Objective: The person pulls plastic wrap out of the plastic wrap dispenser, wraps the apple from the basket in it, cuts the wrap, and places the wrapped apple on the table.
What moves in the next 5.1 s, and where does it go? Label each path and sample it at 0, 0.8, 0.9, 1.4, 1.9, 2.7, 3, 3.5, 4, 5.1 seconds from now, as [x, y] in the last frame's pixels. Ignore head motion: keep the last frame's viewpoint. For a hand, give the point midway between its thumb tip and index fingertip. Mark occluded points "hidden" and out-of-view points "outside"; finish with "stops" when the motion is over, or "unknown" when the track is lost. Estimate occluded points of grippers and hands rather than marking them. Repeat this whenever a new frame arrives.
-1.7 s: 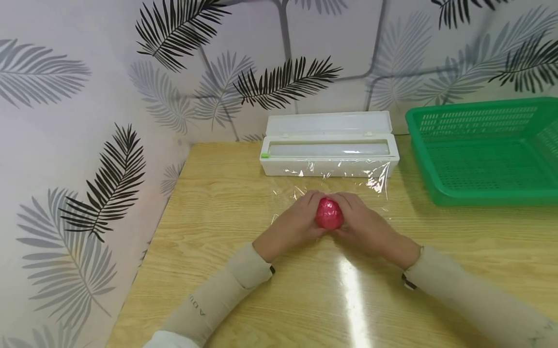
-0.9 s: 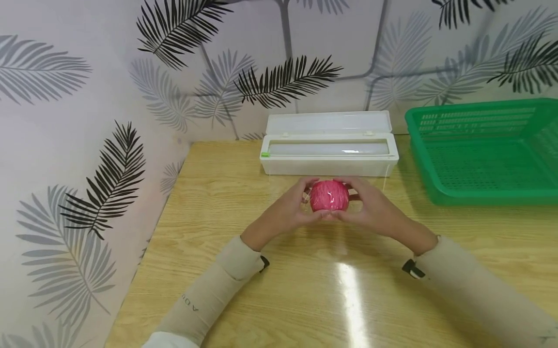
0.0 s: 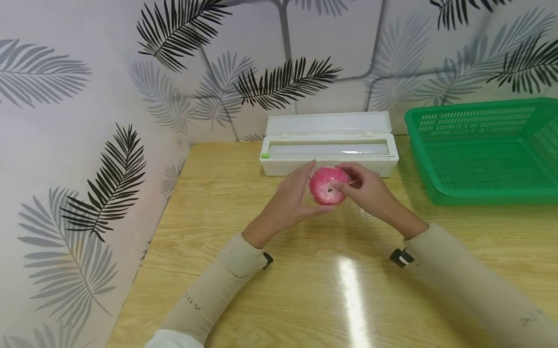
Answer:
red apple: [329, 186] [327, 177] [327, 175] [327, 162] [327, 157] [328, 155] [328, 157] stops
clear plastic wrap sheet: [333, 181] [335, 179] [335, 177] [331, 164] stops
left hand: [324, 185] [325, 178] [325, 176] [326, 163] [326, 153] [325, 159] [325, 161] [322, 159] [322, 154] [322, 163]
right hand: [330, 177] [332, 163] [332, 164] [328, 168] [327, 161] [328, 156] [328, 157] [331, 153] [329, 171] [328, 163]

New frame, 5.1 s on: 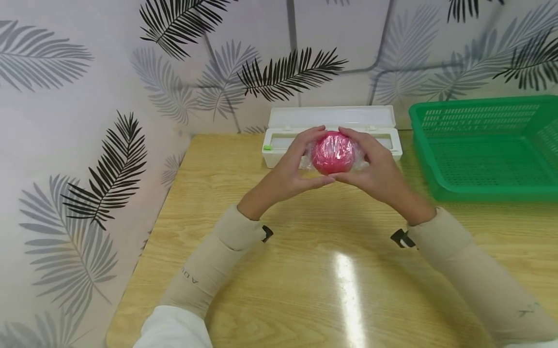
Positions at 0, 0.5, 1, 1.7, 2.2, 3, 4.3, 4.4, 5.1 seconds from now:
red apple: [333, 154] [333, 150] [334, 154] [332, 150] [331, 149] [334, 150] [334, 146] [335, 144] [334, 136]
clear plastic wrap sheet: [334, 155] [337, 150] [337, 152] [332, 152] [332, 150] [335, 151] [337, 146] [337, 145] [335, 139]
left hand: [326, 156] [327, 160] [330, 160] [326, 154] [326, 145] [326, 143] [330, 154] [329, 151] [325, 139]
right hand: [332, 157] [332, 147] [333, 147] [337, 155] [336, 156] [335, 155] [343, 138] [345, 135] [344, 145]

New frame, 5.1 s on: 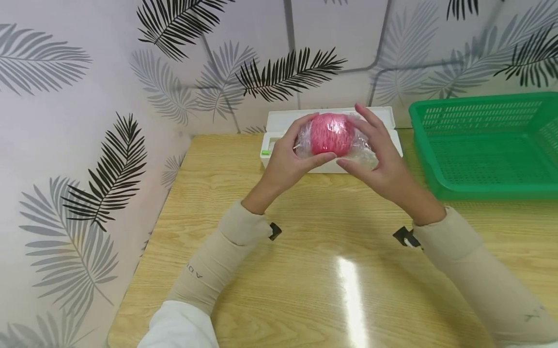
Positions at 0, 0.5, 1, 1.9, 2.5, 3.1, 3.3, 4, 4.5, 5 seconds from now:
red apple: [331, 135] [332, 142] [333, 143] [332, 146] [331, 138] [330, 129] [331, 127] [334, 166] [330, 192] [329, 203]
clear plastic wrap sheet: [333, 139] [331, 145] [330, 148] [332, 146] [329, 140] [325, 133] [325, 133] [333, 170] [330, 188] [330, 188]
left hand: [323, 139] [323, 142] [323, 151] [325, 152] [318, 144] [317, 134] [317, 132] [323, 165] [323, 190] [323, 204]
right hand: [341, 145] [336, 149] [337, 145] [342, 134] [340, 139] [339, 129] [339, 127] [341, 163] [337, 189] [334, 203]

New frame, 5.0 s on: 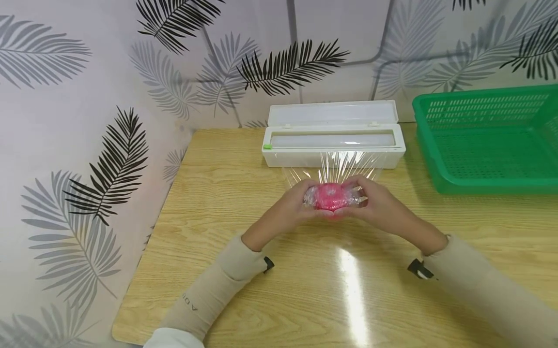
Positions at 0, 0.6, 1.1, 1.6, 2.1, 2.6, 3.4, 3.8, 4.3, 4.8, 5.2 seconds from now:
left hand: [325, 199] [325, 202] [326, 206] [327, 207] [321, 198] [276, 155] [275, 149] stops
right hand: [336, 198] [331, 201] [334, 206] [335, 207] [333, 200] [314, 166] [274, 147] [269, 149] [270, 149] [272, 150] [276, 149]

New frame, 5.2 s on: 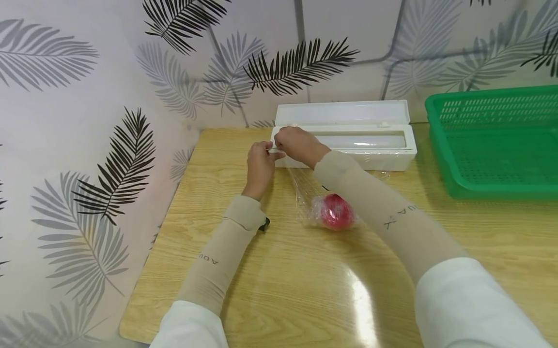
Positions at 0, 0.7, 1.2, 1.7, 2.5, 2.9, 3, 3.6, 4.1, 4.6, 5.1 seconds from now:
clear plastic wrap sheet: [317, 195] [317, 195] [317, 195] [317, 195] [317, 195] [317, 195] [317, 195] [317, 195] [317, 195] [317, 195] [336, 184]
right hand: [282, 150] [294, 151] [302, 152] [323, 150] [346, 152] [363, 152] [367, 152] [391, 150] [399, 151] [391, 150] [379, 155]

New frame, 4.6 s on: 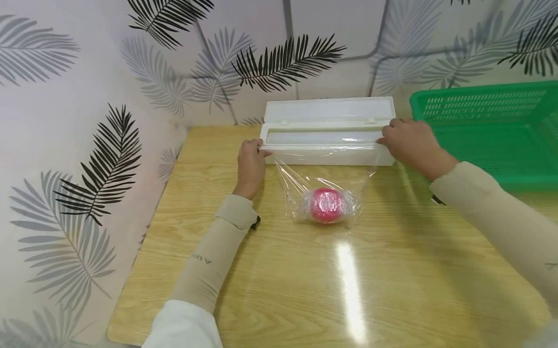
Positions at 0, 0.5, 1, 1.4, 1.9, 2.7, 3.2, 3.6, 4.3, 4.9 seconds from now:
red apple: [327, 205] [327, 205] [327, 205] [327, 205] [327, 205] [327, 205] [327, 205] [328, 200] [327, 202] [328, 194]
clear plastic wrap sheet: [326, 181] [325, 178] [327, 178] [326, 182] [327, 188] [327, 198] [327, 202] [328, 199] [329, 200] [329, 193]
left hand: [269, 149] [270, 148] [274, 149] [269, 159] [266, 175] [263, 200] [268, 218] [272, 220] [318, 195] [327, 194]
right hand: [377, 146] [366, 150] [368, 149] [372, 154] [379, 164] [384, 190] [383, 209] [376, 206] [332, 190] [325, 189]

